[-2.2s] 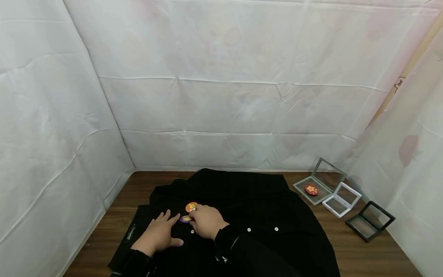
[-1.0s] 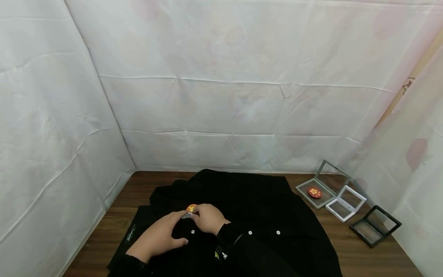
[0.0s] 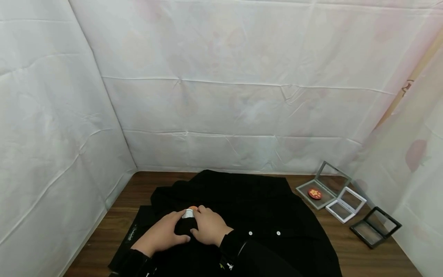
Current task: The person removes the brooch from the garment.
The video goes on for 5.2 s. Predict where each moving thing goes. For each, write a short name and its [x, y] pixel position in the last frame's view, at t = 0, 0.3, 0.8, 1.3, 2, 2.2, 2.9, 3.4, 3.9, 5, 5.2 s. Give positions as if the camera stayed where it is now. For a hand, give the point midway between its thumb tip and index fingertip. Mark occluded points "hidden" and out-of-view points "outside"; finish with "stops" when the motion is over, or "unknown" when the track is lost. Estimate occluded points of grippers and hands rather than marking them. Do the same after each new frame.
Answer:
right hand: [189, 223] [189, 226] [189, 225] [188, 225] [183, 231] stops

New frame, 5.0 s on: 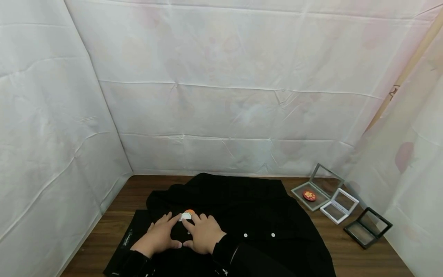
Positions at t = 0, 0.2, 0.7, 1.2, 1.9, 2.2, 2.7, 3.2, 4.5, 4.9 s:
round purple and yellow brooch: [186, 217] [186, 217] [186, 216] [184, 216] [184, 217] [184, 218] [183, 219] [181, 221] [176, 217] [176, 218]
right hand: [179, 235] [179, 235] [180, 230] [186, 217] [187, 217] [187, 219] [184, 219] [183, 221] [178, 219] [177, 219]

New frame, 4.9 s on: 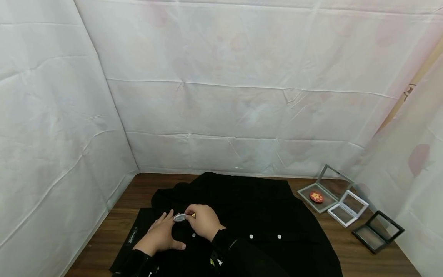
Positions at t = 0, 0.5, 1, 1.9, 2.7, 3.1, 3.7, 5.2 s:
round purple and yellow brooch: [181, 218] [191, 216] [204, 216] [230, 215] [232, 229] [234, 234] [234, 243] [242, 230]
left hand: [181, 234] [181, 233] [182, 230] [217, 214] [225, 231] [229, 238] [231, 246] [237, 237]
right hand: [182, 219] [193, 217] [207, 218] [234, 217] [235, 229] [234, 232] [233, 241] [241, 234]

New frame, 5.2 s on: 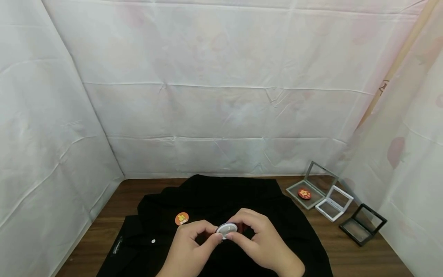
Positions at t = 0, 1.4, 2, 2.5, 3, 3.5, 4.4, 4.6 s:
left hand: [222, 237] [224, 239] [224, 237] [222, 235] [221, 232] [224, 234] [213, 227] [199, 227]

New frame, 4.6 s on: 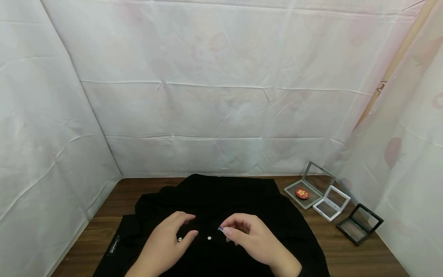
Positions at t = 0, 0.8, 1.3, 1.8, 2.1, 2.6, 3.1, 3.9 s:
round purple and yellow brooch: [223, 230] [208, 239] [227, 248] [255, 233] [271, 224] [301, 206] [312, 201] hidden
left hand: [196, 227] [195, 263] unknown
right hand: [223, 232] [207, 241] [220, 250] [249, 238] [268, 226] [299, 211] [312, 204] [319, 212]

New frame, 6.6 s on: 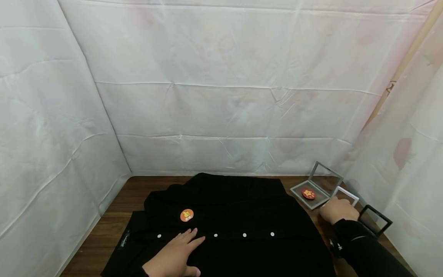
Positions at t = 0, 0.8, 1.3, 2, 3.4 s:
right hand: [329, 208] [249, 201] [209, 209] [189, 217] [187, 219]

